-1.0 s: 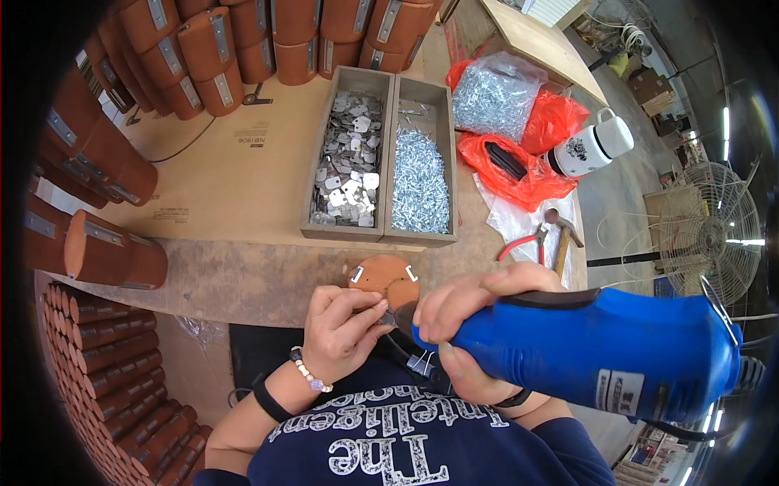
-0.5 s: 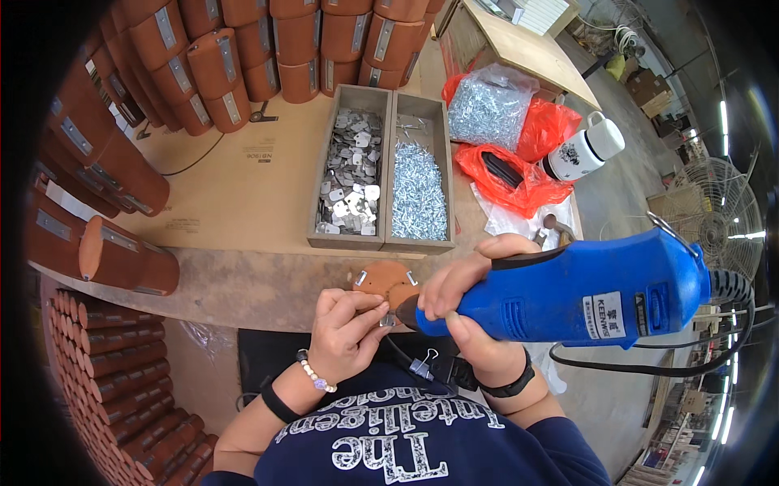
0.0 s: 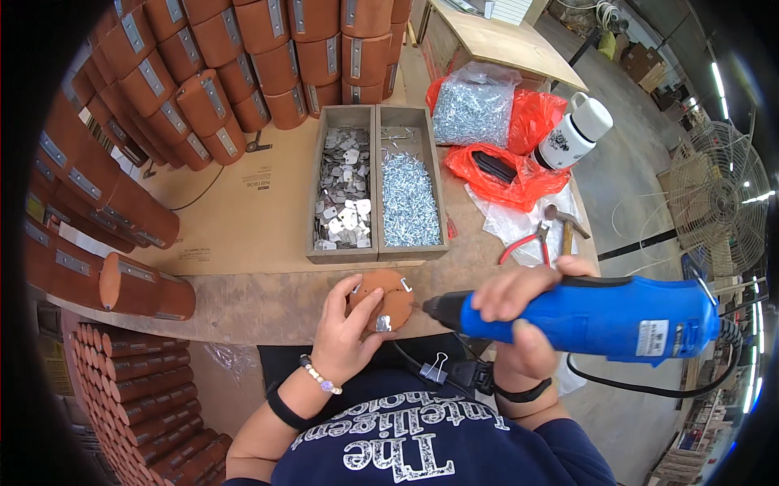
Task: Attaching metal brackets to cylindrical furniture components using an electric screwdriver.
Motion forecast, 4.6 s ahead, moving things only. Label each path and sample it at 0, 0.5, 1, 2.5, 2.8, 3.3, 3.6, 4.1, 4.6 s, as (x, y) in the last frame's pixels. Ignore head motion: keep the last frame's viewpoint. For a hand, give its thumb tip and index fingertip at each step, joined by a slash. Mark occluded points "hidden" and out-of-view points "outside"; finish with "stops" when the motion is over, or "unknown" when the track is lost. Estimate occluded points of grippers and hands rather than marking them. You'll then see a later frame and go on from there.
blue electric screwdriver: (575, 316) (607, 320) (609, 323) (601, 310) (600, 317) (601, 310) (607, 306) (614, 315) (604, 351)
left hand: (387, 334)/(379, 290) (385, 223)/(389, 202) (398, 229)/(399, 220) (198, 170)/(224, 58) (390, 220)/(398, 213) (396, 228)/(396, 227) (395, 216)/(393, 213) (404, 292)/(403, 282) (402, 339)/(404, 327)
right hand: (517, 329)/(566, 251) (592, 324)/(623, 258) (592, 325)/(620, 263) (582, 311)/(606, 259) (590, 319)/(613, 261) (583, 313)/(605, 261) (580, 312)/(604, 262) (604, 318)/(619, 259) (624, 367)/(647, 279)

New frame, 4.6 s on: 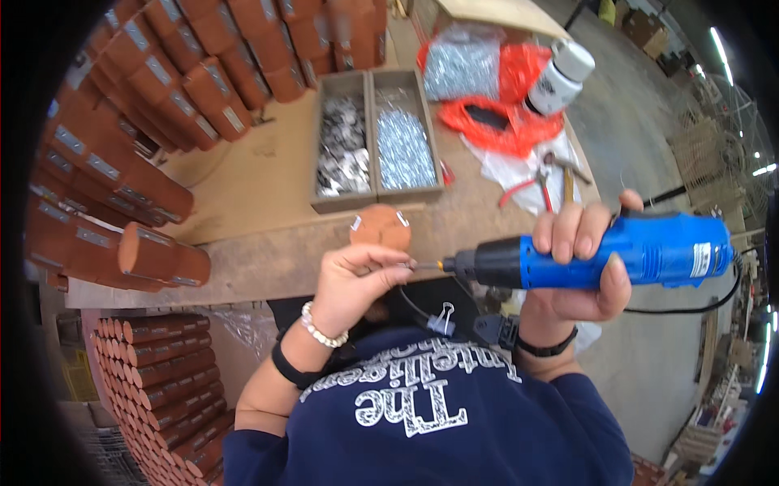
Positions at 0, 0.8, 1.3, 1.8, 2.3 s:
blue electric screwdriver: (596, 255) (603, 259) (603, 253) (614, 235) (606, 237)
small silver screw: (411, 265) (408, 278) (425, 280) (429, 245) (435, 254)
left hand: (403, 273)/(405, 261) (401, 281)/(406, 274) (418, 282)/(422, 278) (408, 263)/(362, 206) (382, 265)/(367, 193)
right hand: (621, 270)/(629, 179) (608, 282)/(617, 185) (598, 283)/(615, 189) (619, 249)/(627, 176) (600, 240)/(611, 182)

